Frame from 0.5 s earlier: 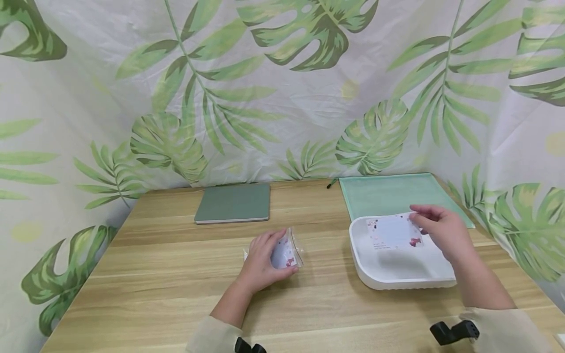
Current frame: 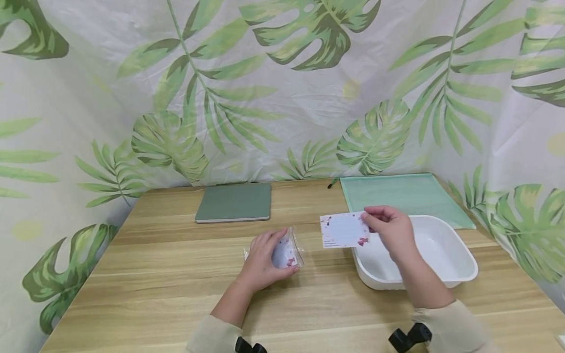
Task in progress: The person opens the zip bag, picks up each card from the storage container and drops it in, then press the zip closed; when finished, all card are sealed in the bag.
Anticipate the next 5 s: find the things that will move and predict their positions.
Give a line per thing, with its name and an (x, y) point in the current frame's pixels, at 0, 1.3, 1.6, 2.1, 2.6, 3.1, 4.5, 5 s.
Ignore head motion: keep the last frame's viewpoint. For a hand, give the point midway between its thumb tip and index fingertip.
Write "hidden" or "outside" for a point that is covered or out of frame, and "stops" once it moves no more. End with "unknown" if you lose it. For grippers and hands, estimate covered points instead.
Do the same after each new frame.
clear zip bag: (276, 253) (275, 253) (275, 252) (275, 252) (275, 252) (275, 250) (301, 243) (301, 244)
white card with red floral print: (344, 230) (306, 245) (304, 244) (297, 245) (285, 252) hidden hidden hidden
left hand: (282, 247) (283, 247) (282, 247) (282, 246) (282, 247) (280, 243) (272, 223) (273, 222)
right hand: (353, 212) (307, 224) (308, 224) (305, 239) (288, 249) (286, 250) (299, 223) (300, 223)

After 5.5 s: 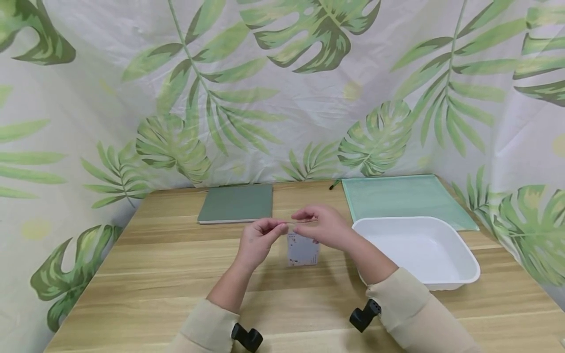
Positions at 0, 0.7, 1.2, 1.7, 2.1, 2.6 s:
clear zip bag: (302, 245) (303, 247) (300, 245) (299, 246) (296, 255) (290, 270)
left hand: (276, 224) (276, 227) (271, 227) (271, 227) (267, 235) (262, 239)
right hand: (283, 222) (281, 229) (300, 228) (307, 228) (302, 232) (291, 235)

